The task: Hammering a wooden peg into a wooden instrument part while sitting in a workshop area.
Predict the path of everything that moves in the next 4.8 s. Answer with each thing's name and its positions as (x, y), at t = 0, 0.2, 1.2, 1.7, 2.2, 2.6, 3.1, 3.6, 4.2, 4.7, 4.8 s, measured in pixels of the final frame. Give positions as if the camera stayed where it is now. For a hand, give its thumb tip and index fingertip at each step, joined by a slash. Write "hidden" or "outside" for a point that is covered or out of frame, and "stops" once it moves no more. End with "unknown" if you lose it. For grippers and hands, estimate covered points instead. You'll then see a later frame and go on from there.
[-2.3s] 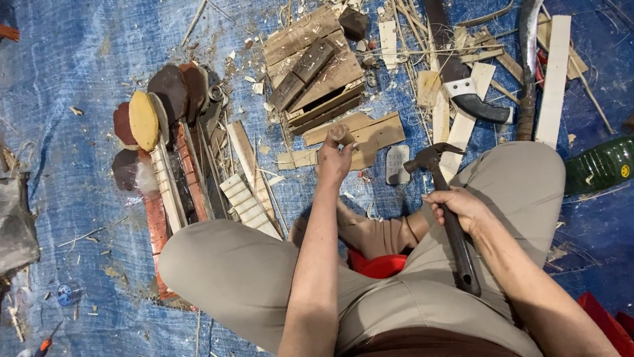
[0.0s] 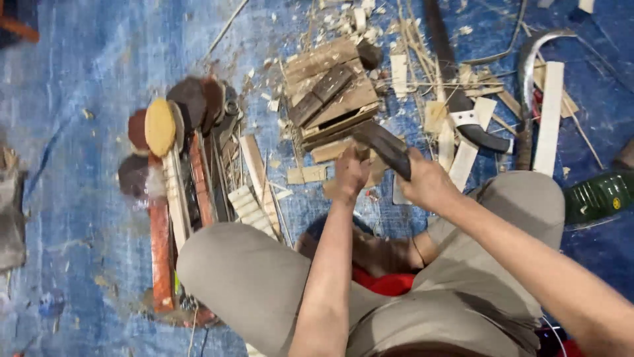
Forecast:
claw hammer with black handle: (401, 164) (419, 185) (448, 227) (435, 215) (463, 129) (500, 92) (412, 173) (517, 126) (450, 236) (440, 230) (440, 229)
round wooden peg-like chisel: (358, 154) (354, 154) (338, 158) (350, 150) (362, 150) (360, 147) (357, 152) (355, 154) (330, 149) (334, 157) (335, 157)
left hand: (373, 159)/(362, 146) (366, 163)/(354, 155) (358, 162)/(348, 150) (361, 158)/(355, 153) (364, 158)/(365, 146) (368, 156)/(361, 146) (365, 160)/(353, 145) (366, 162)/(357, 155) (350, 154)/(335, 145) stops
right hand: (397, 179)/(407, 161) (401, 191)/(407, 186) (429, 221)/(434, 220) (415, 218)/(422, 213) (439, 144)/(454, 159) (442, 138)/(448, 115) (393, 181)/(403, 168) (446, 187)/(446, 174) (428, 222)/(434, 223) (420, 219)/(426, 220) (420, 217)/(425, 219)

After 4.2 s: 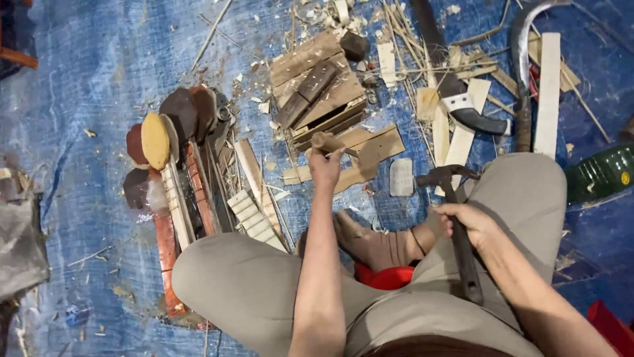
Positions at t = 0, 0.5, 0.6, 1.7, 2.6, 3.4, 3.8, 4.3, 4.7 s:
claw hammer with black handle: (457, 222) (446, 216) (446, 215) (487, 98) (399, 146) (385, 154) (455, 213) stops
round wooden peg-like chisel: (326, 145) (332, 152) (332, 152) (347, 142) (353, 138) (348, 147) (332, 148) (337, 156) (338, 155)
left hand: (346, 148)/(331, 140) (347, 152)/(334, 141) (348, 152)/(334, 140) (354, 149)/(349, 133) (363, 146)/(356, 139) (356, 150)/(352, 144) (346, 153)/(337, 144) (353, 161)/(342, 147) (354, 161)/(342, 149)
right hand: (433, 210)/(439, 210) (425, 207)/(431, 208) (425, 206)/(430, 206) (426, 89)/(450, 78) (390, 164)/(400, 151) (384, 167)/(385, 146) (431, 212)/(436, 208) stops

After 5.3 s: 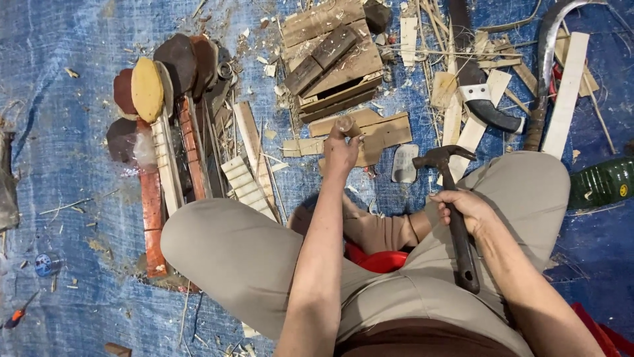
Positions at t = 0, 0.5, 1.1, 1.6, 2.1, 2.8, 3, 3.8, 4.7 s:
claw hammer with black handle: (454, 206) (444, 190) (410, 141) (545, 118) (545, 70) (445, 197) (457, 219) (446, 209) (446, 208)
round wooden peg-like chisel: (345, 130) (355, 127) (360, 128) (362, 127) (357, 125) (341, 126) (335, 123) (337, 134) (345, 132)
left hand: (361, 137)/(352, 126) (367, 135)/(360, 129) (373, 134)/(363, 131) (373, 131)/(364, 131) (361, 134)/(354, 118) (356, 129)/(344, 121) (351, 130)/(336, 119) (353, 139)/(343, 130) (359, 138)/(352, 124)
right hand: (433, 201)/(437, 198) (423, 190)/(430, 184) (402, 155)/(409, 140) (424, 145)/(436, 139) (452, 92)/(482, 80) (421, 189)/(430, 186) (435, 208)/(440, 208) (427, 200)/(430, 200) (425, 200)/(428, 200)

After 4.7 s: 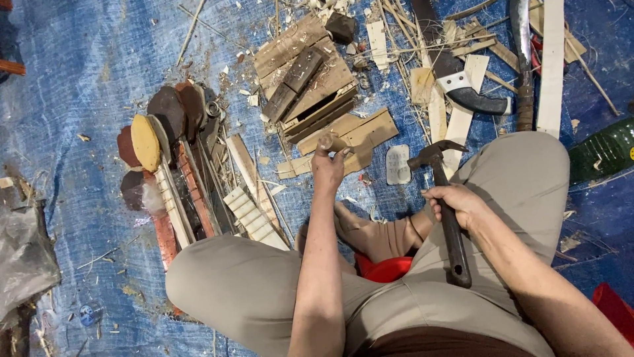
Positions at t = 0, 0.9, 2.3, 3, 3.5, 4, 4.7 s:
claw hammer with black handle: (446, 201) (457, 137) (460, 206) (448, 200) (421, 170) (378, 145) (381, 144)
round wooden peg-like chisel: (330, 145) (341, 134) (323, 137) (330, 148) (335, 144) (343, 136) (342, 139)
left hand: (345, 148)/(335, 135) (353, 146)/(348, 133) (339, 146)/(332, 139) (346, 153)/(336, 140) (350, 149)/(344, 147) (353, 141)/(347, 138) (352, 145)/(342, 137)
right hand: (424, 196)/(427, 196) (394, 127)/(399, 110) (435, 200)/(441, 201) (426, 197)/(431, 196) (398, 181)/(407, 173) (375, 165)/(384, 149) (374, 152)/(382, 141)

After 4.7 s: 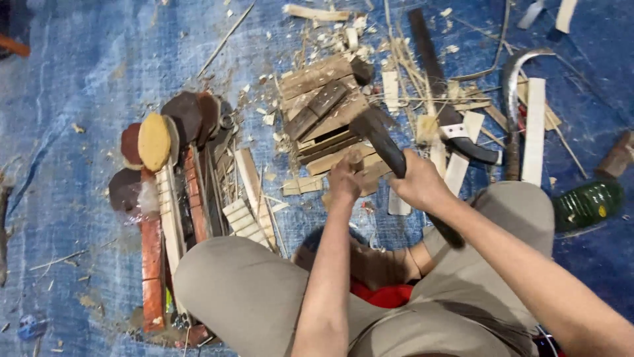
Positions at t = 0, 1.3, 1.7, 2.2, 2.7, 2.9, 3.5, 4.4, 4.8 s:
claw hammer with black handle: (400, 167) (441, 228) (441, 230) (442, 230) (438, 232) (431, 209) (402, 164) (443, 199) (450, 233)
round wooden peg-like chisel: (354, 162) (333, 166) (335, 167) (338, 165) (344, 156) (349, 155) (359, 153) (346, 151) (334, 155)
left hand: (363, 169)/(354, 161) (349, 167)/(339, 156) (350, 168)/(340, 156) (351, 168)/(343, 155) (358, 161)/(352, 149) (360, 160)/(356, 149) (367, 160)/(361, 152) (354, 163)/(344, 149) (349, 157)/(334, 142)
right hand: (393, 173)/(401, 164) (421, 222)/(427, 222) (422, 223)/(426, 222) (423, 224)/(427, 223) (419, 228)/(424, 228) (413, 217)/(418, 211) (392, 175)/(400, 168) (416, 205)/(424, 204) (430, 225)/(436, 228)

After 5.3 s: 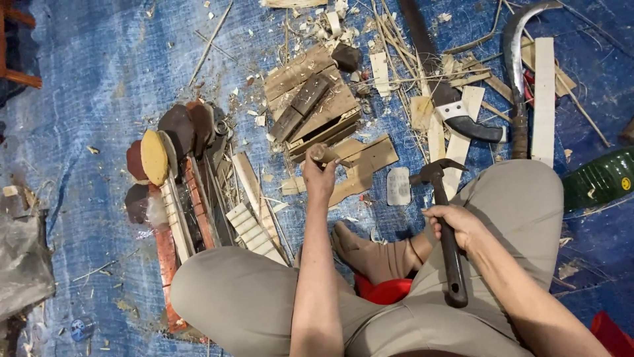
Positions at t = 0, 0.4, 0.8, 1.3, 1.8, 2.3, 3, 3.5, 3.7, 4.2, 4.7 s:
claw hammer with black handle: (445, 220) (446, 220) (445, 220) (444, 221) (444, 222) (439, 221) (368, 161) (499, 102) (371, 155) (436, 128) (413, 195)
round wooden peg-like chisel: (320, 156) (323, 155) (326, 154) (323, 154) (325, 154) (327, 150) (337, 145) (339, 145) (337, 144) (337, 145) (336, 149)
left hand: (336, 158)/(322, 144) (339, 157)/(324, 144) (341, 156)/(328, 143) (340, 156)/(326, 143) (342, 156)/(329, 143) (340, 152)/(330, 139) (346, 151)/(335, 136) (349, 153)/(339, 138) (349, 151)/(340, 139) (345, 157)/(337, 139) (346, 152)/(338, 140)
right hand: (425, 215)/(431, 216) (424, 216)/(431, 216) (424, 216)/(430, 216) (423, 217)/(426, 217) (423, 217)/(426, 217) (419, 219)/(423, 219) (365, 154)/(366, 143) (387, 151)/(391, 138) (356, 158)/(374, 160) (363, 103)/(390, 105) (385, 197)/(394, 196)

